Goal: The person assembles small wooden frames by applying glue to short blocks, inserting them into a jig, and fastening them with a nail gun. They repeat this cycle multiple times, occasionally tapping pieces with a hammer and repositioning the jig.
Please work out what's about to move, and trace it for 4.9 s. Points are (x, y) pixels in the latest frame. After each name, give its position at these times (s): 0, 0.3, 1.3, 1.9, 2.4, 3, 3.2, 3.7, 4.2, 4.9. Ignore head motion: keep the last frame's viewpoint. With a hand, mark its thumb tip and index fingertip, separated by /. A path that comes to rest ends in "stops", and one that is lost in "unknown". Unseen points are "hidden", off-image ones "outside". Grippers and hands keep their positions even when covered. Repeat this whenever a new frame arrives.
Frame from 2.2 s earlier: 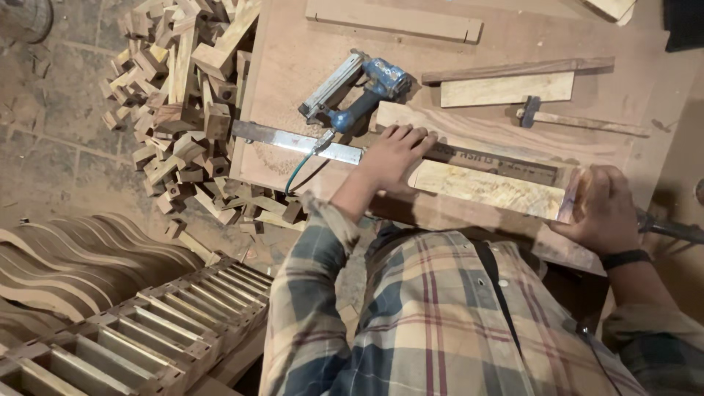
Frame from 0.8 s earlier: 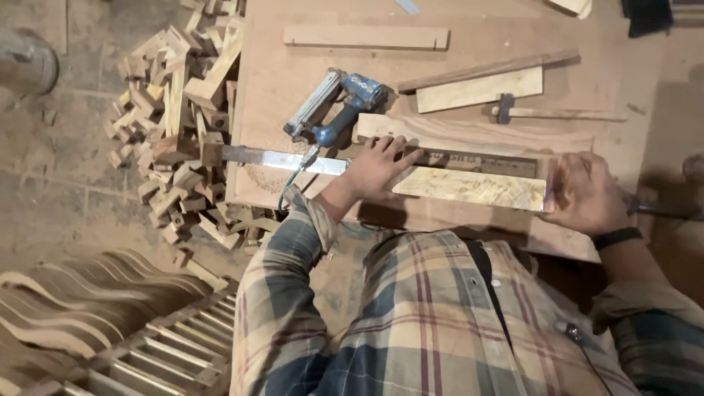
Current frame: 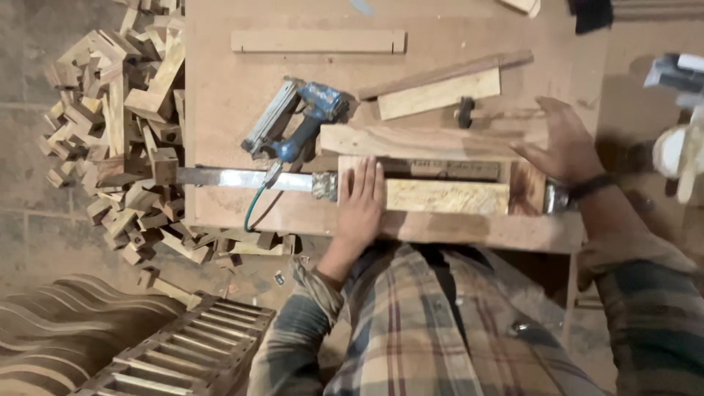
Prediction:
pair of thin wooden strips: (442, 88) (433, 80) (440, 246) (447, 224) (463, 220) hidden hidden hidden hidden hidden
metal bar clamp with screw handle: (561, 198) (561, 198) (561, 198) (561, 198) (561, 198) (561, 198) (606, 197) (610, 200) (616, 200) (616, 196)
left hand: (380, 195)/(373, 160) (389, 172)/(384, 148) (380, 224)/(384, 222) (382, 207)/(384, 207) (418, 240)/(414, 231) (433, 210)/(436, 172) (434, 214)/(440, 169) (440, 211)/(446, 167) (442, 210)/(450, 166) (445, 199)/(448, 164)
right hand: (512, 148)/(537, 96) (466, 94)/(457, 49) (456, 273)/(467, 254) (514, 228)/(532, 215) (511, 217)/(529, 203) (607, 225)/(631, 226) (605, 219)/(612, 212) (655, 129)/(650, 139) (673, 180)/(630, 183) (654, 168)/(663, 161)

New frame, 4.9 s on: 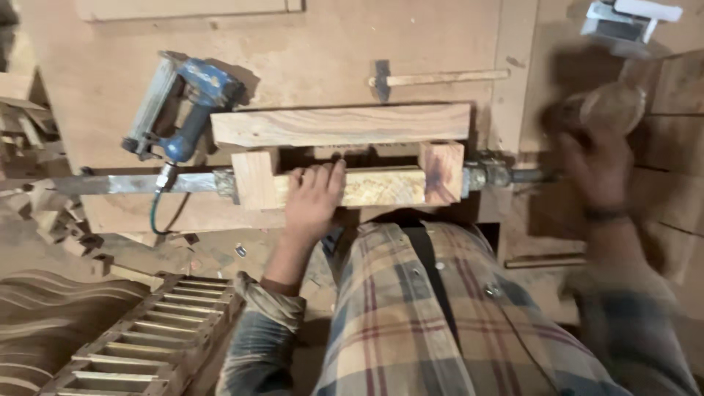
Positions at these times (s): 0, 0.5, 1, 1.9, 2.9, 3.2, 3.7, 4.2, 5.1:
left hand: (343, 199)/(339, 160) (339, 204)/(339, 161) (347, 205)/(339, 165) (342, 207)/(339, 170) (338, 206)/(337, 171) (346, 209)/(338, 169) (342, 210)/(338, 172) (337, 209)/(335, 178) (336, 211)/(335, 175)
right hand: (565, 143)/(575, 133) (599, 175)/(551, 163) (518, 86)/(523, 82) (568, 95)/(568, 84) (651, 225)/(591, 234) (559, 56)/(559, 74) (558, 134)/(535, 140) (605, 267)/(567, 231) (616, 91)/(617, 81)

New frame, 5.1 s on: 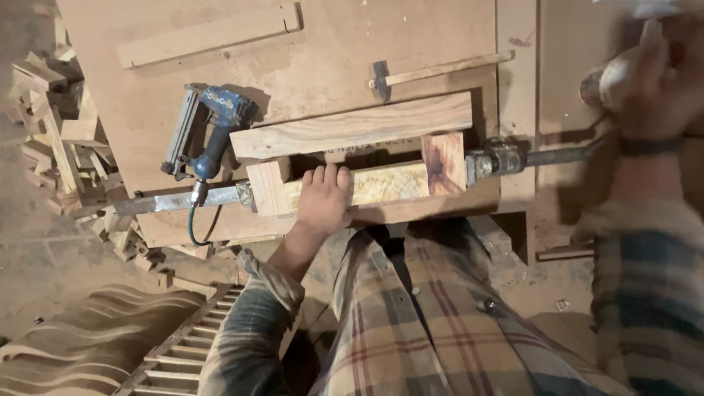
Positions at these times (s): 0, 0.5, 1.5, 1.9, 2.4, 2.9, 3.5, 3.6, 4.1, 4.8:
small wooden-handled hammer: (436, 70) (432, 70) (590, 395) (559, 334) (507, 222) (430, 215) (333, 202) (347, 190) (376, 207) (345, 280)
metal bar clamp with screw handle: (548, 157) (534, 159) stops
wooden frame of rail and two blocks: (359, 186) (365, 186) (362, 186) (362, 185) (361, 186) (353, 187) (349, 194) (345, 195) (355, 192) (364, 180)
left hand: (350, 209)/(345, 173) (353, 205)/(348, 174) (364, 211)/(349, 177) (365, 211)/(350, 175) (363, 210)/(350, 168) (325, 199)/(286, 165) (288, 212)/(239, 179) (287, 214)/(242, 179) (295, 220)/(244, 176) (267, 194)/(259, 159)
right hand: (640, 51)/(642, 38) (480, 76)/(480, 48) (495, 282)/(516, 280) (493, 283)/(509, 280) (487, 252)/(502, 254) (431, 248)/(448, 244) (362, 229)/(374, 223) (362, 232)/(377, 223) (395, 235)/(407, 227) (384, 260)/(392, 246)

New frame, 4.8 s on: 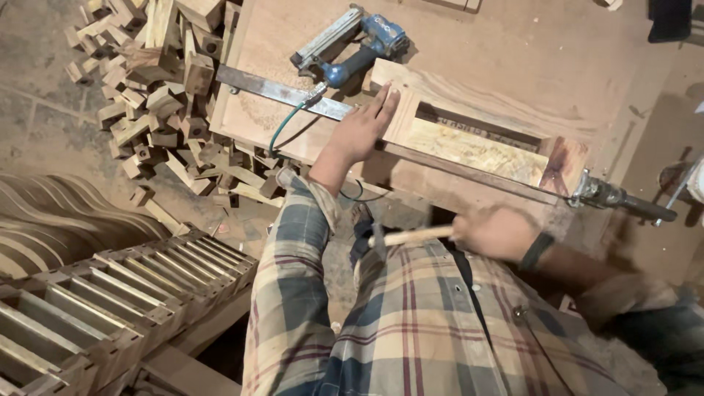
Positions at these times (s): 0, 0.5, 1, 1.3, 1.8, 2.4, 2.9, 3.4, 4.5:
small wooden-handled hammer: (412, 235) (430, 186) (425, 214) (501, 157) (496, 156) (611, 209) (529, 184) (641, 191) (532, 72)
wooden frame of rail and two blocks: (475, 153) (473, 155) (473, 159) (462, 157) (463, 159) (491, 152) (527, 154) (510, 136) (483, 135)
left hand: (371, 129)/(394, 90) (370, 141)/(393, 90) (373, 153)/(395, 88) (375, 151)/(391, 85) (411, 149)/(387, 85) (398, 151)/(385, 89) (455, 179)/(454, 112) (469, 174)/(465, 133) (469, 170)/(469, 137)
right hand: (461, 232)/(472, 224) (467, 212)/(482, 205) (466, 227)/(475, 221) (502, 192)/(514, 192) (512, 195)/(519, 194) (577, 253)/(587, 256) (519, 232)/(532, 233) (615, 236)/(596, 225) (541, 179)/(607, 156)

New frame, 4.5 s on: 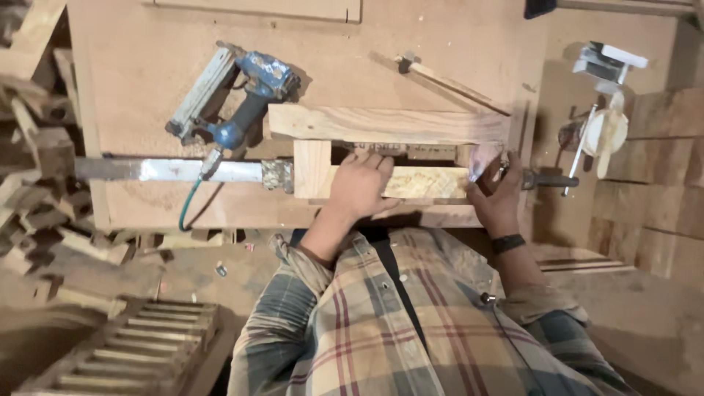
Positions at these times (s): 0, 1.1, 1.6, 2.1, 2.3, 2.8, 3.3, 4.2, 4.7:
blue pneumatic nail gun: (234, 96) (215, 94) (432, 151) (373, 202) (371, 199) (367, 199) (379, 188) (515, 216) (516, 214)
wooden frame of rail and two blocks: (401, 181) (388, 209) stops
left hand: (397, 201)/(388, 166) (250, 148)/(219, 137) (346, 222)/(341, 207) (378, 218)/(384, 212) (379, 217)/(382, 215) (379, 221)/(380, 212) (379, 225)/(380, 196) (350, 215)/(332, 169) (351, 211)/(334, 169)
right hand: (462, 181)/(512, 149) (474, 162)/(481, 153) (423, 171)/(419, 172) (387, 210)/(396, 236) (385, 204)/(393, 230) (379, 206)/(386, 231) (394, 192)/(392, 211) (530, 217)/(505, 227) (527, 214)/(502, 223)

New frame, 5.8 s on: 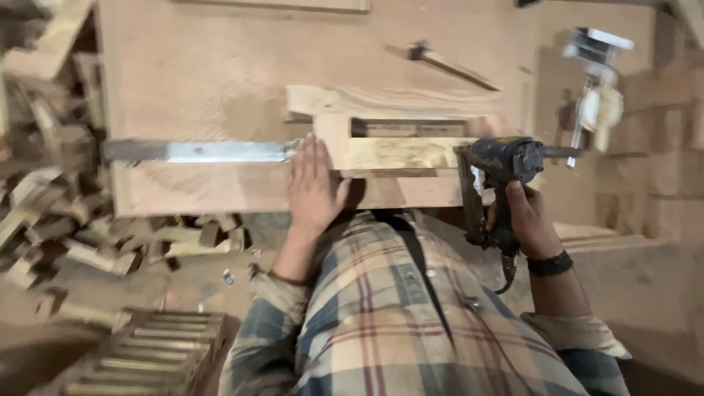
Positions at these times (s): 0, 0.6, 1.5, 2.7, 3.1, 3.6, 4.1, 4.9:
blue pneumatic nail gun: (498, 181) (395, 146) (253, 87) (287, 79) (287, 79) hidden hidden hidden
metal bar clamp with screw handle: (556, 152) (556, 152) (556, 152) (515, 163) (518, 158) (544, 153) (521, 152) (549, 157)
wooden frame of rail and two blocks: (405, 153) (405, 153) (405, 153) (453, 133) (447, 141) (480, 143) (477, 150) (461, 155)
left hand: (349, 179)/(320, 138) (333, 169)/(308, 131) (215, 178)/(209, 170) (462, 182)/(456, 133) (457, 181)/(452, 130) (437, 175)/(444, 122) (440, 172)/(447, 126) (426, 169)/(426, 125)
right hand: (511, 180)/(488, 190) (403, 147)/(402, 168) (335, 181)/(331, 169) (610, 212)/(586, 211) (600, 164)/(577, 167) (614, 114)/(578, 120) (608, 175)/(579, 159) (643, 149)/(600, 128)

